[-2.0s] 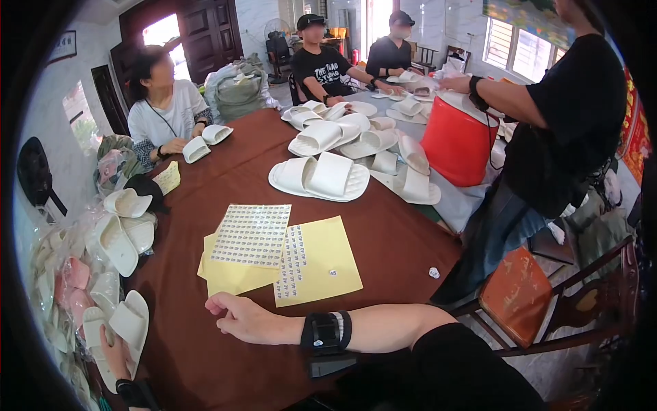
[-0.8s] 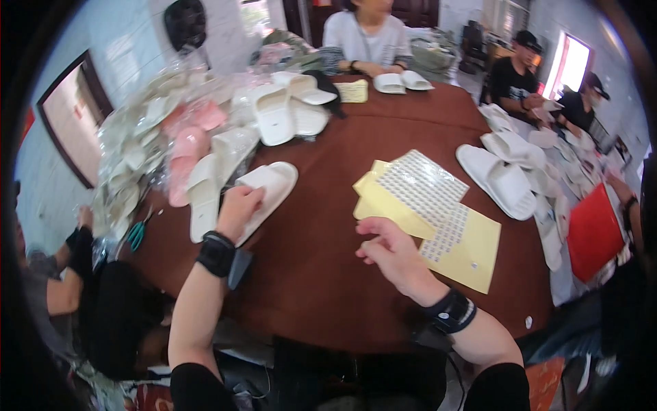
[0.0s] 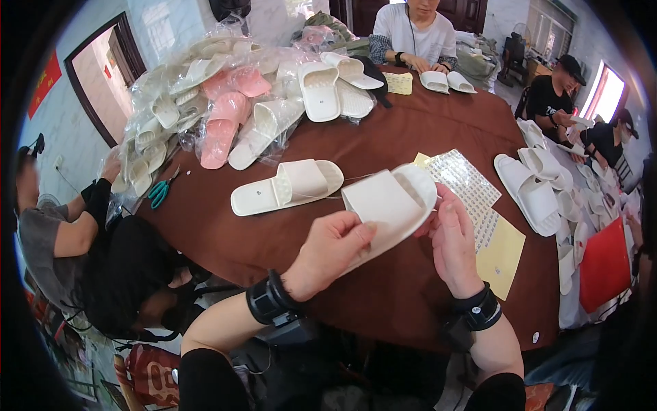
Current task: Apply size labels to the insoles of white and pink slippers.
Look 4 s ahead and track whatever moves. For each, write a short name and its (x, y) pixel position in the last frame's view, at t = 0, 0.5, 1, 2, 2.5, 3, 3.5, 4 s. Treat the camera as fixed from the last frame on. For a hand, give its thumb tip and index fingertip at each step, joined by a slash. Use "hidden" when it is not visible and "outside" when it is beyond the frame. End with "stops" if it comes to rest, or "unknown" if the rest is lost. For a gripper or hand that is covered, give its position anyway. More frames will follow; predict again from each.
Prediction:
white slipper, right foot: (385, 211) (370, 235) (394, 239) (405, 247) stops
white slipper, left foot: (287, 187) (300, 184) (329, 210) (354, 229) stops
small round size 40 sticker: hidden (338, 263) (375, 275) (413, 277) stops
left hand: (370, 227)/(373, 234) (280, 188)/(276, 177) (307, 255)/(304, 221) (359, 300)/(374, 280) (379, 314)/(391, 293) stops
right hand: (437, 204)/(428, 186) (427, 215)/(421, 192) (444, 200)/(437, 184) (429, 224)/(423, 208) (421, 279)/(414, 265) stops

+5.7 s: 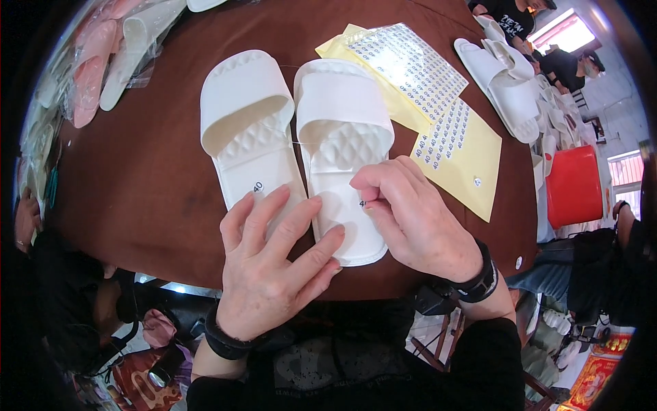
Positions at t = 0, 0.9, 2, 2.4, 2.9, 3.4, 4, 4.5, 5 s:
small round size 40 sticker: (363, 203) (363, 203) (362, 203) (369, 203) (377, 203) (362, 201) (346, 199) stops
right hand: (375, 201)/(364, 184) (368, 196)/(359, 180) (375, 202)/(364, 182) (366, 211)/(351, 186) (383, 200)/(373, 182) (354, 199)/(335, 184) (352, 189)/(337, 172) (344, 182)/(337, 163) (351, 195)/(341, 173)

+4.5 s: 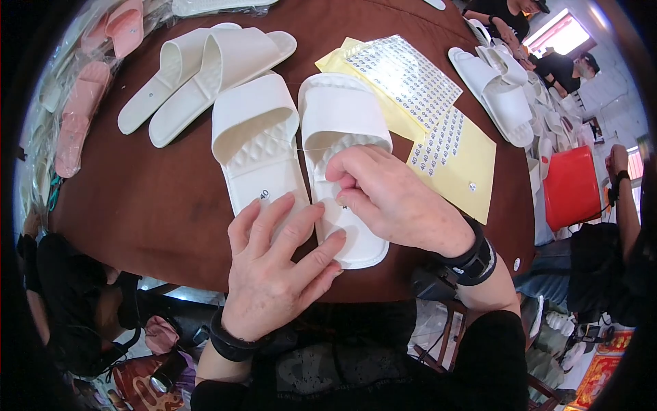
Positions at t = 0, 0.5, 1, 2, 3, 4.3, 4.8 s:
white slipper, right foot: (345, 162) (345, 162) (345, 162) (383, 179) (389, 164) hidden hidden
white slipper, left foot: (260, 152) (260, 152) (260, 152) (266, 152) (322, 203) hidden hidden
white slipper, right foot: hidden hidden hidden (77, 62) (77, 62) (157, 103) (164, 100)
small round size 40 sticker: (344, 208) (345, 205) (346, 203) (369, 226) (356, 182) hidden hidden
left hand: (329, 265)/(337, 237) (327, 266)/(336, 236) (320, 262)/(326, 239) (235, 132)/(241, 91) (297, 207)/(266, 131) (164, 151)/(159, 111) (151, 112)/(137, 84)
right hand: (344, 190)/(337, 172) (351, 201)/(341, 181) (376, 150)/(367, 138) (394, 171)/(386, 83) (405, 153)/(430, 96) (551, 132)/(542, 117) (518, 166)/(507, 144)

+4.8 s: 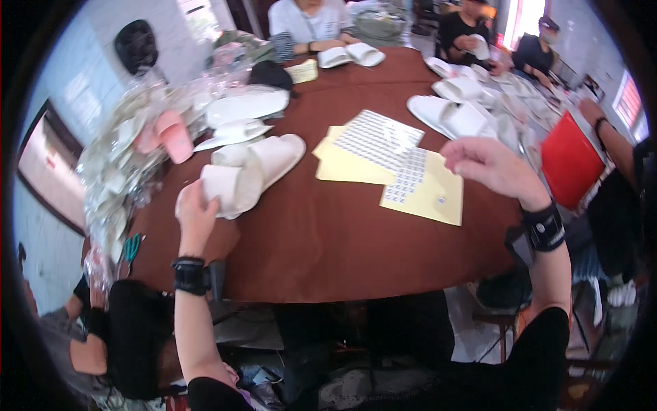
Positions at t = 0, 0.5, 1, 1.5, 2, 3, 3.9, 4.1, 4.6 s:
white slipper, right foot: (221, 190) (237, 202) (285, 216) (351, 235) (346, 225) (350, 218) (350, 212) stops
white slipper, left foot: (234, 134) (234, 134) (234, 134) (302, 191) (299, 199) (291, 227) stops
small round size 45 sticker: hidden hidden hidden hidden (275, 223) (299, 246) hidden hidden hidden
left hand: (214, 199)/(199, 180) (225, 203)/(224, 191) (282, 234)/(281, 208) (272, 206)/(264, 183) (267, 231)/(261, 213) (291, 276)/(278, 257) (296, 270)/(294, 256) stops
right hand: (457, 168)/(443, 157) (387, 228)/(373, 215) (354, 195)/(338, 192) (399, 190)/(387, 191) (398, 182)/(391, 167) (358, 158)/(355, 155) (315, 238)/(304, 234) (314, 241)/(302, 236) (312, 242)/(298, 233)

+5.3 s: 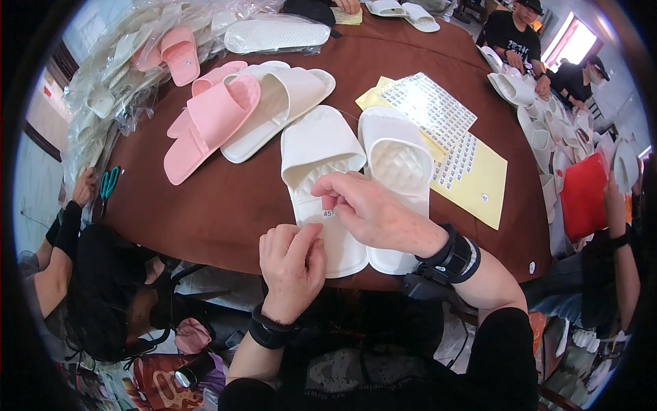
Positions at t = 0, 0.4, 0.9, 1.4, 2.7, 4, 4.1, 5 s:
right hand: (343, 206)/(322, 192) (341, 205)/(321, 194) (340, 203)/(322, 191) (348, 206)/(329, 199) (347, 204)/(327, 193) (347, 202)/(329, 191) (347, 201)/(329, 190) (395, 157)/(379, 147)

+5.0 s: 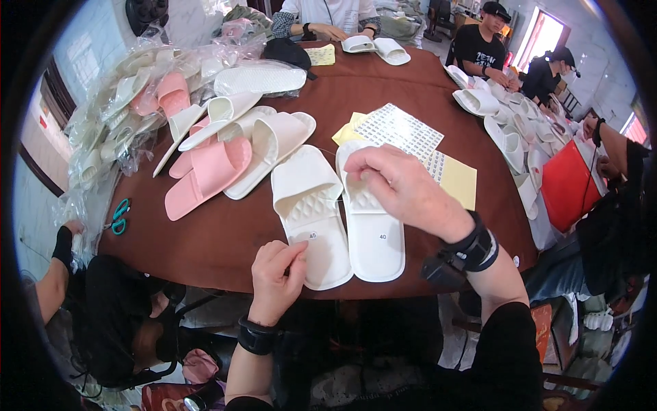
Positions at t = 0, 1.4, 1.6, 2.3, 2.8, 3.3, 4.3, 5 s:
white slipper, right foot: (372, 213) (449, 151) (494, 121) (505, 134) stops
white slipper, left foot: (311, 216) (408, 132) (469, 94) (474, 100) stops
pink slipper, right foot: (208, 178) (208, 178) (208, 178) (208, 175) (267, 185) (363, 246) (363, 223) (375, 217)
pink slipper, left foot: (188, 156) (188, 156) (188, 156) (188, 156) (188, 156) (188, 156) (301, 234) (314, 221)
left hand: (299, 255)/(303, 246) (275, 249)/(284, 246) (281, 249)/(289, 246) (212, 178)/(214, 172) (267, 224)/(272, 200) (348, 289)/(358, 259) (297, 266)/(286, 242) (316, 248)/(306, 228)
right hand: (363, 181)/(349, 174) (449, 117)/(445, 114) (494, 92)/(491, 82) (421, 193)/(411, 177) (376, 210)/(362, 173) (378, 194)/(367, 177) (389, 189)/(383, 170) (454, 195)/(449, 183)

